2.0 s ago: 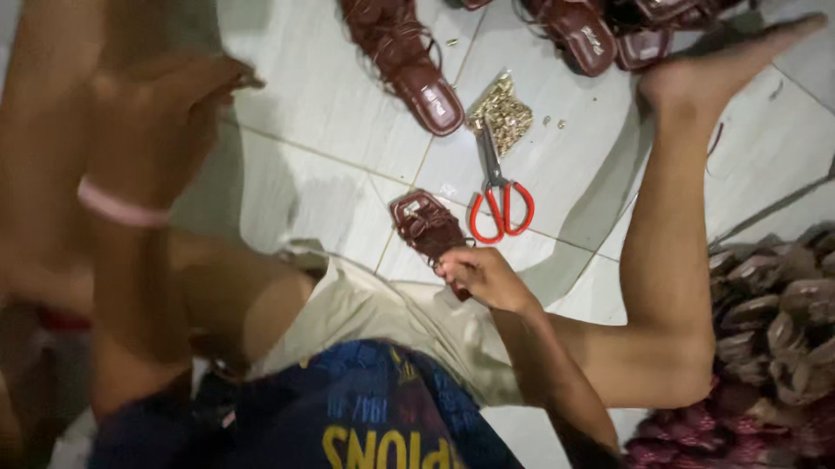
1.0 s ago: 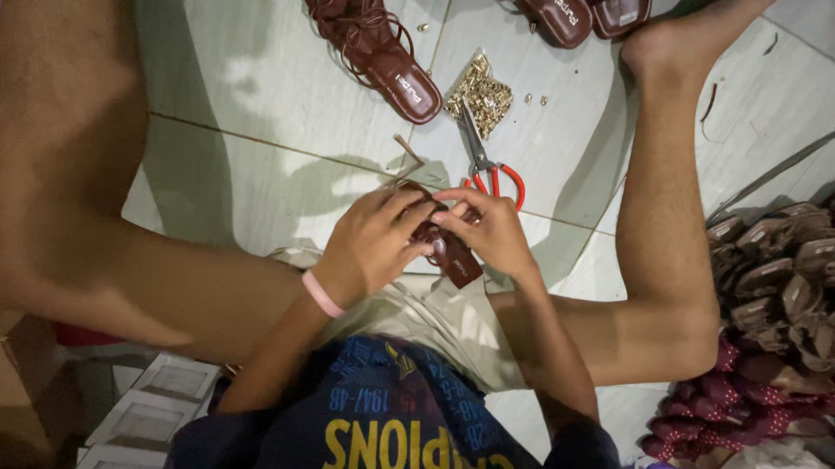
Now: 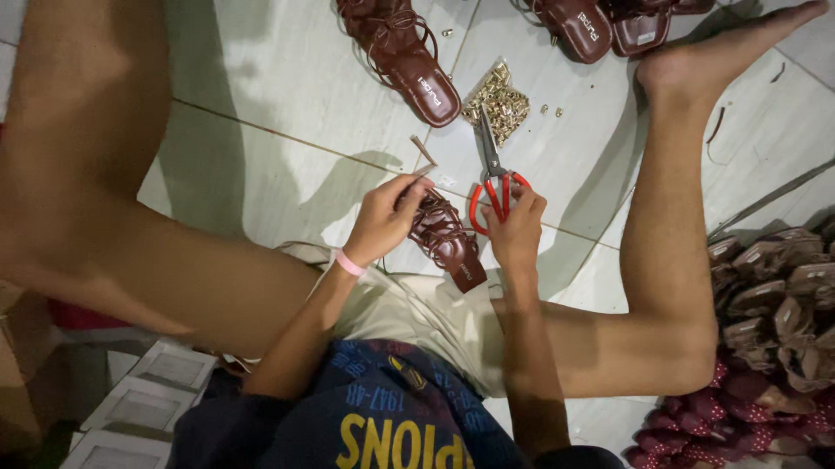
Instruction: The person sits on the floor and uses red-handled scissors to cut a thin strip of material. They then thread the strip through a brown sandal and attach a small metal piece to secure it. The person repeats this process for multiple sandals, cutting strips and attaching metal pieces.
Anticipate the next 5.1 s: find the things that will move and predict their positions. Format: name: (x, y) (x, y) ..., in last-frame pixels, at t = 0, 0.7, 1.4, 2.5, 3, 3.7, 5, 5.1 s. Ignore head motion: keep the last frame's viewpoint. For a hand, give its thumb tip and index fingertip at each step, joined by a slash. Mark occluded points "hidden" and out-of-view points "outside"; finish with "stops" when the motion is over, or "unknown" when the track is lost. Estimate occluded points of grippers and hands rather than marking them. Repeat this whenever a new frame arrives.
red-handled scissors: (494, 172) (470, 229) (446, 248) (441, 245) (501, 205) (503, 191) stops
thin dark strip: (412, 185) (409, 190) (408, 208) (406, 204) (317, 189) (319, 164) (326, 150) (326, 150)
left hand: (421, 188)/(427, 182) (416, 188)/(422, 186) (424, 202)/(428, 199) (423, 198)/(427, 198) (375, 153)/(372, 144) (406, 167)/(408, 159) (567, 95)/(571, 96) (564, 91)/(570, 90)
right hand: (486, 210)/(518, 189) (463, 238)/(456, 241) (438, 263)/(448, 255) (434, 250)/(437, 261) (491, 223)/(509, 222) (438, 169)/(447, 166) (575, 212)/(570, 210) (578, 210)/(572, 208)

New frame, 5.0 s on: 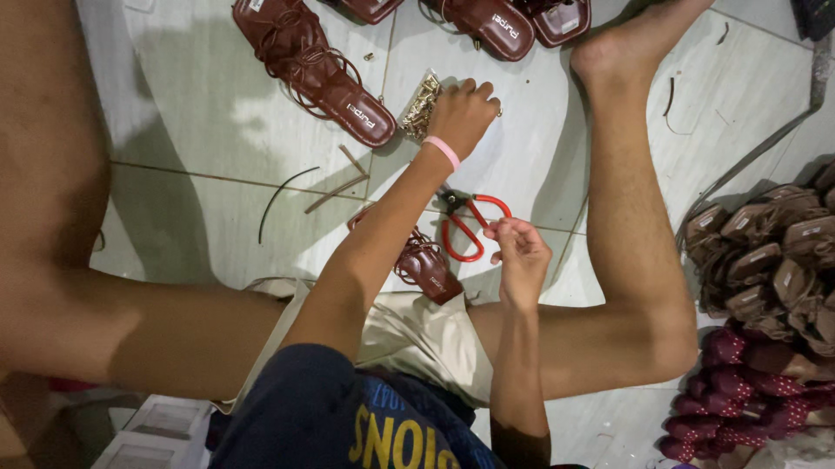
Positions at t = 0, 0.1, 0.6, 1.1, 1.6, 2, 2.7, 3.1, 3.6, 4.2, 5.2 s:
small gold metal cap: hidden hidden (477, 112) (452, 160) (425, 210) (403, 251) (403, 262) (422, 268) (435, 268) (387, 278) hidden
small gold metal cap: hidden hidden (498, 221) (502, 214) (476, 216) (409, 255) (404, 266) (416, 279) (432, 277) (442, 293) (403, 248)
left hand: (480, 110)/(484, 110) (475, 107)/(480, 105) (475, 120)/(479, 100) (466, 103)/(470, 97) (434, 172)/(444, 168) (396, 249)/(403, 242) (396, 270)/(395, 261) (418, 269)/(410, 261) (433, 267)/(436, 258) (437, 286)/(432, 286) (390, 258)/(384, 244)
right hand: (505, 224)/(502, 221) (507, 222)/(504, 219) (505, 219)/(508, 212) (504, 219)/(515, 206) (479, 221)/(498, 203) (418, 260)/(434, 235) (410, 270)/(430, 243) (422, 286)/(440, 277) (434, 278)/(451, 265) (442, 289)/(449, 274) (417, 247)/(421, 239)

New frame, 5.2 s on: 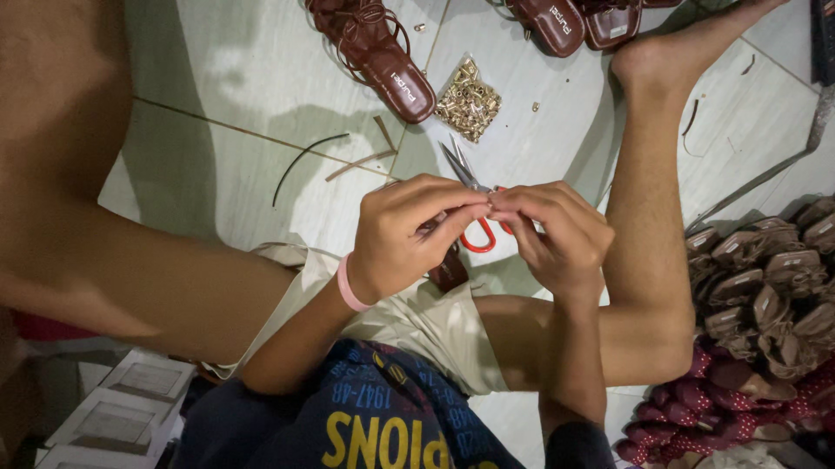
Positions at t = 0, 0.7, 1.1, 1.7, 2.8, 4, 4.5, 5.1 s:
small gold metal cap: (491, 203) (453, 169) (455, 169) (458, 169) (450, 217) (512, 179) (486, 176) (461, 186)
left hand: (481, 209)/(481, 193) (384, 190)/(382, 180) (366, 116)/(359, 112) (371, 119)/(372, 103) (442, 216)/(441, 208) (330, 145)/(319, 147) (350, 123)/(353, 122) (423, 176)/(422, 173)
right hand: (494, 207)/(507, 197) (455, 176)/(455, 172) (460, 173)/(458, 170) (460, 171)/(459, 168) (451, 214)/(457, 210) (514, 177)/(512, 178) (487, 176)/(486, 175) (462, 184)/(462, 183)

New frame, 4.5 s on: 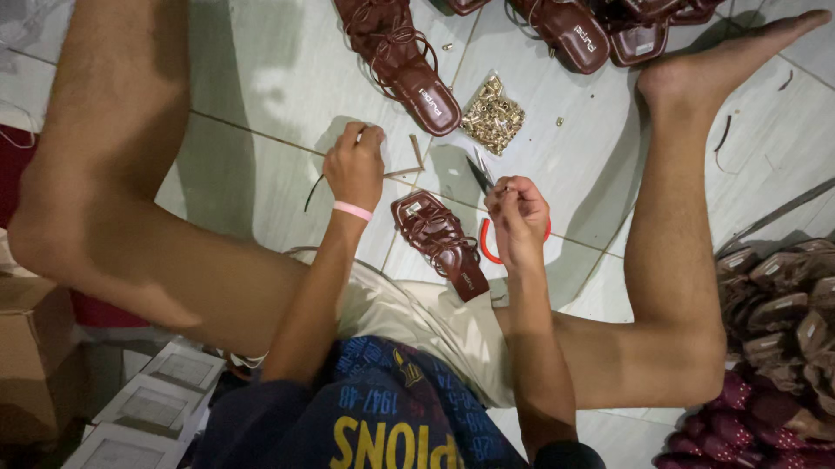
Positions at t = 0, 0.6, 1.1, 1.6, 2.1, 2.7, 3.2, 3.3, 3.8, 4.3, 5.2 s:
thin dark strip: (322, 177) (339, 166) stops
small gold metal cap: (508, 190) (482, 199) (477, 223) (487, 233) (497, 237) (466, 197) (449, 203) (449, 203) (447, 206) (447, 207) (441, 215)
left hand: (377, 136)/(379, 135) (443, 190)/(442, 186) (464, 222)/(470, 213) (474, 234)/(483, 224) (472, 240)/(474, 226) (439, 213)/(437, 208) (440, 210)/(437, 207) (440, 210)/(438, 207) (441, 211)/(437, 206) (439, 211)/(437, 208) (428, 226)/(428, 219)
right hand: (509, 191)/(508, 189) (483, 198)/(483, 197) (476, 220)/(481, 216) (485, 228)/(490, 226) (494, 239)/(494, 239) (468, 202)/(467, 197) (455, 203)/(453, 199) (454, 204)/(452, 201) (453, 207)/(450, 204) (452, 208)/(451, 205) (446, 217)/(444, 211)

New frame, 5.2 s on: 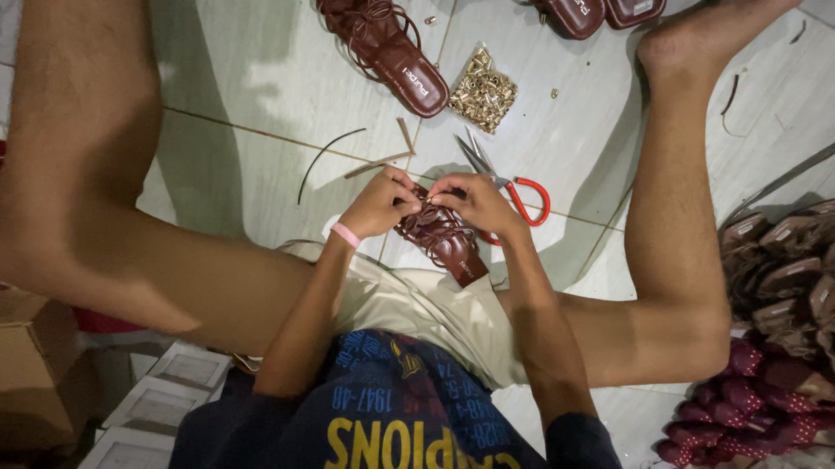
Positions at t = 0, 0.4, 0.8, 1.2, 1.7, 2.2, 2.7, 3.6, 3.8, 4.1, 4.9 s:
brown strappy sandal: (441, 234) (441, 234) (441, 242) (444, 243) (446, 241) (443, 242) (429, 217) stops
small gold metal cap: (429, 199) (427, 206) (427, 211) (429, 213) (432, 212) (430, 212) (430, 186) (429, 177) stops
left hand: (418, 211)/(418, 204) (421, 217)/(417, 213) (421, 223)/(422, 220) (422, 226)/(423, 226) (418, 227)/(423, 222) (426, 247)/(416, 214) (407, 202)/(415, 182) (415, 190)/(422, 180) (414, 187)/(423, 183) (418, 181)/(420, 175) (424, 186)/(420, 175)
right hand: (435, 201)/(432, 195) (436, 208)/(431, 201) (437, 210)/(430, 203) (442, 212)/(435, 210) (437, 217)/(432, 212) (438, 212)/(432, 205) (438, 184)/(435, 179) (436, 176)/(436, 169) stops

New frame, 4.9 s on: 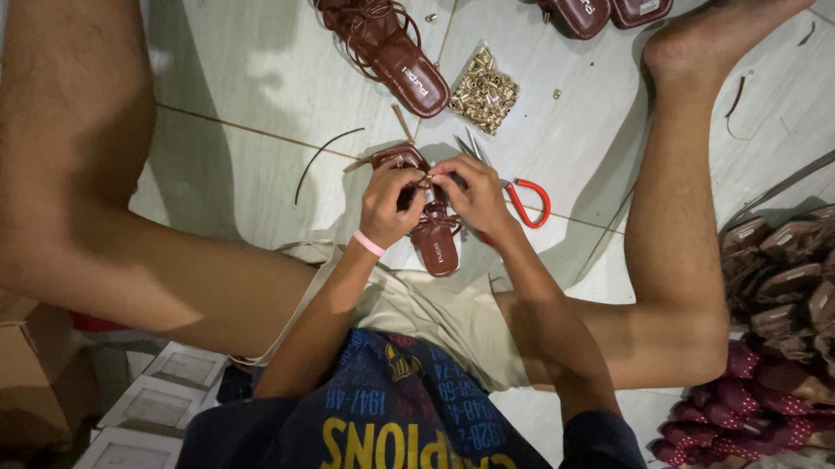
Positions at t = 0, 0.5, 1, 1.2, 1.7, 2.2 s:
thin dark strip: (317, 154) (317, 154) (317, 154) (317, 154) (300, 149) (278, 113)
small gold metal cap: (429, 179) (430, 177) (426, 177) (428, 175) (430, 152) (430, 150)
left hand: (422, 186)/(418, 175) (422, 191)/(421, 181) (405, 191)/(417, 178) (375, 168)/(364, 154) (341, 120)/(336, 105) (350, 106)/(352, 103)
right hand: (438, 178)/(437, 172) (436, 176)/(436, 169) (431, 177)/(432, 170) (434, 176)/(434, 168) (434, 158)/(436, 150) (435, 156)/(436, 143)

